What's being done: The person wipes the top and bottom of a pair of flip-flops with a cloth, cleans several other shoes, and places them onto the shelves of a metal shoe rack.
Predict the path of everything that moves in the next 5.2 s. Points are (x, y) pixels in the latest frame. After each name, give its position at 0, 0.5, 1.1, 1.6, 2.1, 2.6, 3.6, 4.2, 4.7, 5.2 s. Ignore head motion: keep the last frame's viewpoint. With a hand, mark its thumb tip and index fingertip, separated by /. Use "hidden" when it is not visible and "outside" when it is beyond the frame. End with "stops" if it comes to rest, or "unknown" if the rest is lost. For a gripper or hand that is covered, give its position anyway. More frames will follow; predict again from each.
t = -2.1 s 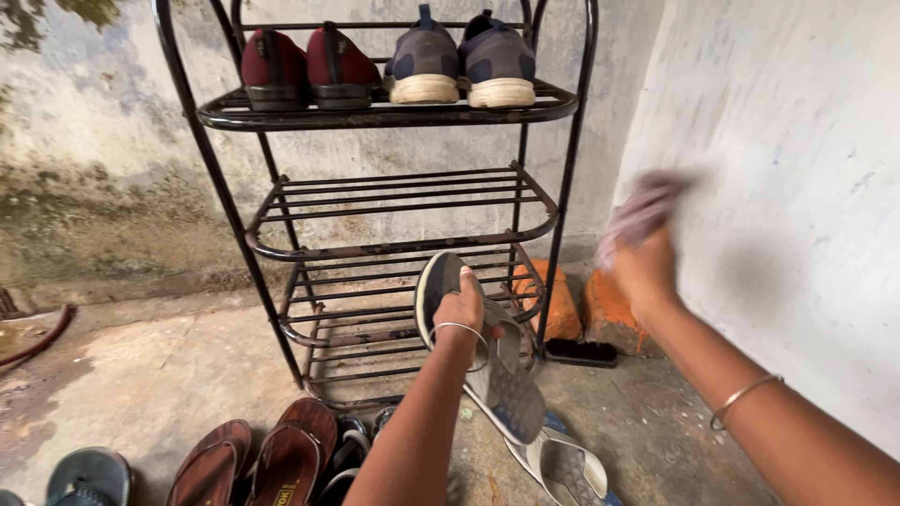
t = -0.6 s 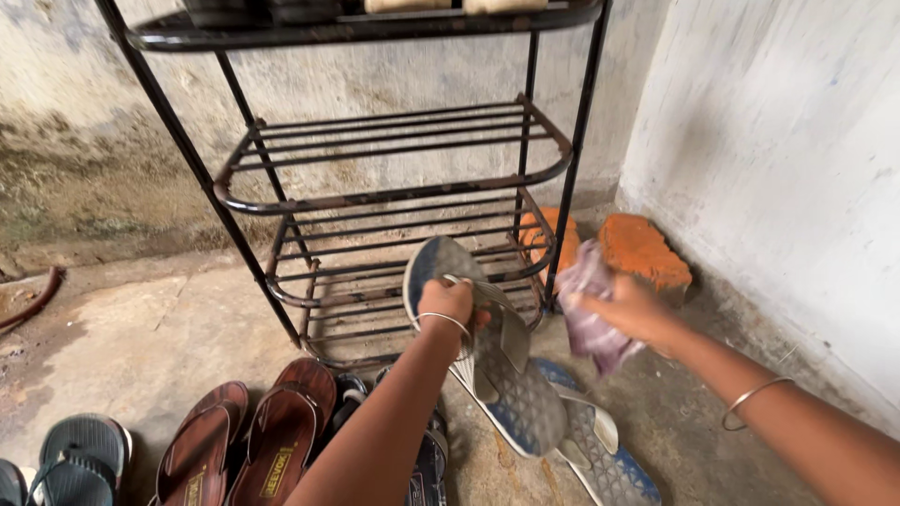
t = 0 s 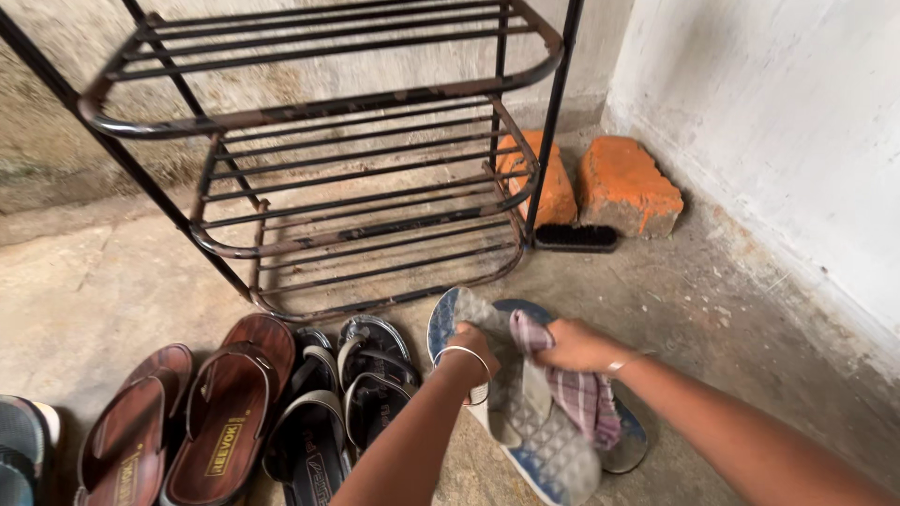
pink checked cloth: (574, 387) (605, 282) (573, 342) stops
grey and blue flip-flop: (515, 401) (494, 407) (491, 388) (476, 388) (486, 318) (522, 259) (384, 76) (340, 50) (366, 76) (357, 58)
grey and blue flip-flop: (619, 429) (619, 429) (577, 364) (559, 376) (616, 347) (716, 296) (577, 44) (461, 26) (465, 67) (452, 47)
left hand: (500, 365)/(465, 338) (485, 372)/(457, 343) (455, 366)/(440, 360) (450, 365)/(425, 372) (453, 288)/(413, 299) (485, 226)/(432, 229) (373, 75)/(321, 62) (297, 29)/(295, 50) (378, 114)/(323, 103) (398, 126)/(324, 85)
right hand: (539, 355)/(549, 348) (605, 306)/(617, 272) (586, 356)/(590, 333) (570, 358)/(584, 349) (578, 294)/(587, 281) (639, 219)/(645, 213) (563, 57)/(582, 57) (499, 17)/(506, 21) (521, 60)/(522, 70) (480, 122)/(500, 69)

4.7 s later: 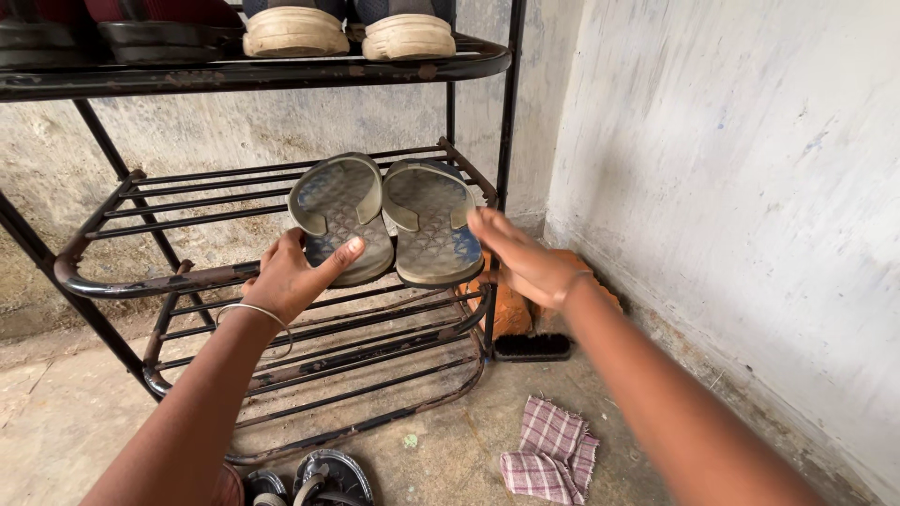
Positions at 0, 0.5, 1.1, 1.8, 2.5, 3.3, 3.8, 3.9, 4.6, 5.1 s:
grey and blue flip-flop: (342, 218) (334, 204) (335, 196) (352, 195) stops
grey and blue flip-flop: (430, 222) (419, 207) (412, 185) (426, 190) stops
reddish-brown thong sandal: outside outside outside outside outside outside outside outside (341, 499) (340, 498)
reddish-brown thong sandal: (225, 488) (225, 488) (225, 488) (225, 488) (225, 488) outside outside outside (441, 494) (442, 496)
left hand: (353, 255)/(300, 240) (371, 264)/(302, 226) (363, 243)/(301, 227) (359, 274)/(320, 232) (279, 471)/(286, 449) outside (220, 478)/(184, 468) (259, 461)/(218, 454) (419, 482)/(397, 462) (423, 464)/(419, 430)
right hand: (478, 211)/(479, 209) (445, 264)/(460, 212) (416, 247)/(415, 217) (408, 265)/(426, 207) (313, 481)/(315, 465) outside/(231, 505) (263, 478)/(267, 478) (291, 465)/(297, 467) (466, 463)/(449, 445) (480, 478)/(487, 421)

